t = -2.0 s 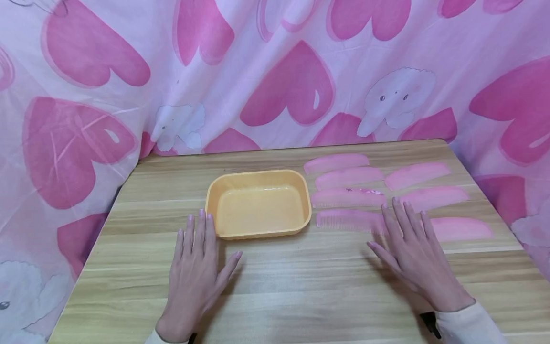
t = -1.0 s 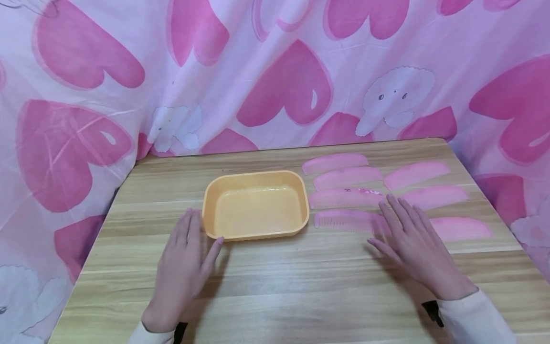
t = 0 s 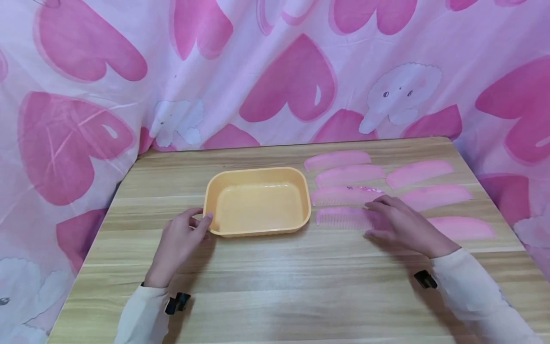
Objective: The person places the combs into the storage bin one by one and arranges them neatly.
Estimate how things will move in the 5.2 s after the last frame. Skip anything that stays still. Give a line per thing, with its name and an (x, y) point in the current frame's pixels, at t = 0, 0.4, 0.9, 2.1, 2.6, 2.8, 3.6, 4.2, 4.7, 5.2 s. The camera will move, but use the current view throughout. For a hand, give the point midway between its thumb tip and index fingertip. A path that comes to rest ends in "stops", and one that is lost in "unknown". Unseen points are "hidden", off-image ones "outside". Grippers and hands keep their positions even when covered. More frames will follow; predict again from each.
pink plastic comb: (353, 217) (354, 217) (353, 218) (358, 200) (334, 183) (317, 178) (265, 186) (254, 200) (259, 207) (259, 207)
right hand: (369, 221) (368, 224) (368, 223) (380, 206) (352, 186) (336, 181) (283, 186) (269, 200) (272, 210) (268, 205)

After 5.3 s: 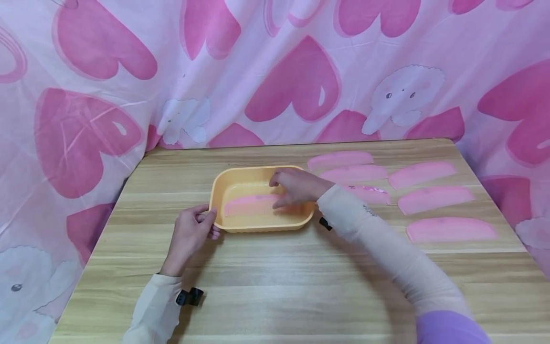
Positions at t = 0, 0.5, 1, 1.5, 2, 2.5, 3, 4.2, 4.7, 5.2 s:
pink plastic comb: (451, 229) (451, 229) (451, 229) (451, 229) (451, 229) (453, 230) (449, 230) (409, 207) (369, 186) (342, 176)
right hand: (272, 198) (308, 181) (368, 180) (418, 194) (445, 220) (451, 232) (449, 233) (416, 210) (383, 192) (349, 178)

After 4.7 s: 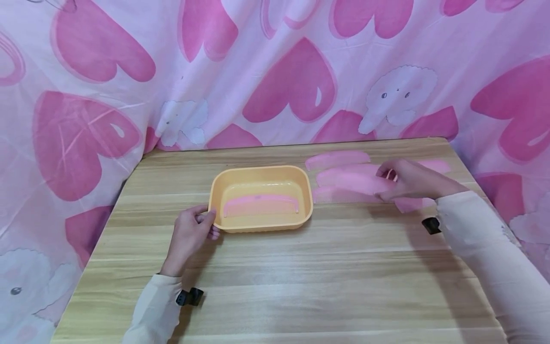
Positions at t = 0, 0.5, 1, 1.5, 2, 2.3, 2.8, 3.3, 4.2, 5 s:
pink plastic comb: (365, 183) (339, 174) (303, 174) (273, 185) (260, 196) (259, 198) (259, 202) stops
right hand: (380, 190) (346, 176) (311, 178) (284, 189) (271, 196) (267, 198) (263, 204) (262, 208) (286, 178) (375, 172)

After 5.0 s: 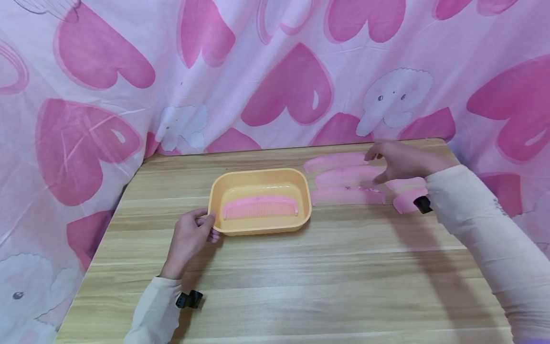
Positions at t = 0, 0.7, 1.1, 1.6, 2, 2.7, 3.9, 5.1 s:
pink plastic comb: (412, 200) (412, 200) (412, 200) (426, 196) (426, 196) (423, 199) (422, 207) (352, 176)
right hand: (371, 173) (420, 184) (435, 192) (434, 198) (432, 199) (433, 203) (432, 211) (365, 179)

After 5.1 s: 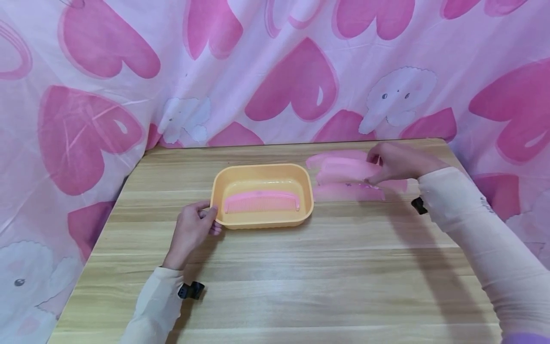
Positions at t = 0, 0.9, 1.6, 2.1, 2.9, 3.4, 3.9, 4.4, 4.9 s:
pink plastic comb: (358, 172) (289, 175) (262, 191) (261, 196) (262, 199) stops
right hand: (369, 176) (301, 177) (275, 192) (272, 197) (269, 200) (278, 180) (327, 161) (385, 164) (413, 169)

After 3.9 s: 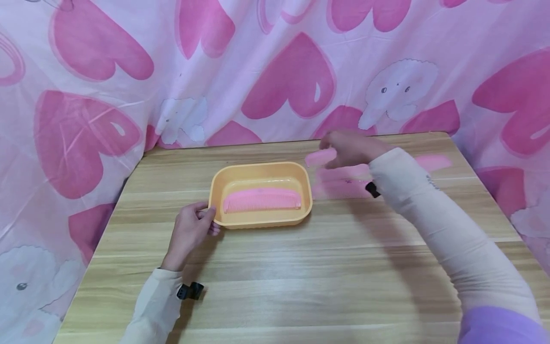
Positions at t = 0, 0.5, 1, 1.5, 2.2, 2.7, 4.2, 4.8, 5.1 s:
pink plastic comb: (430, 163) (430, 163) (430, 163) (413, 167) (417, 172) (418, 179) (411, 192) (364, 184) (331, 185)
right hand: (325, 159) (385, 160) (414, 165) (419, 169) (426, 175) (424, 183) (422, 194) (384, 186) (352, 184)

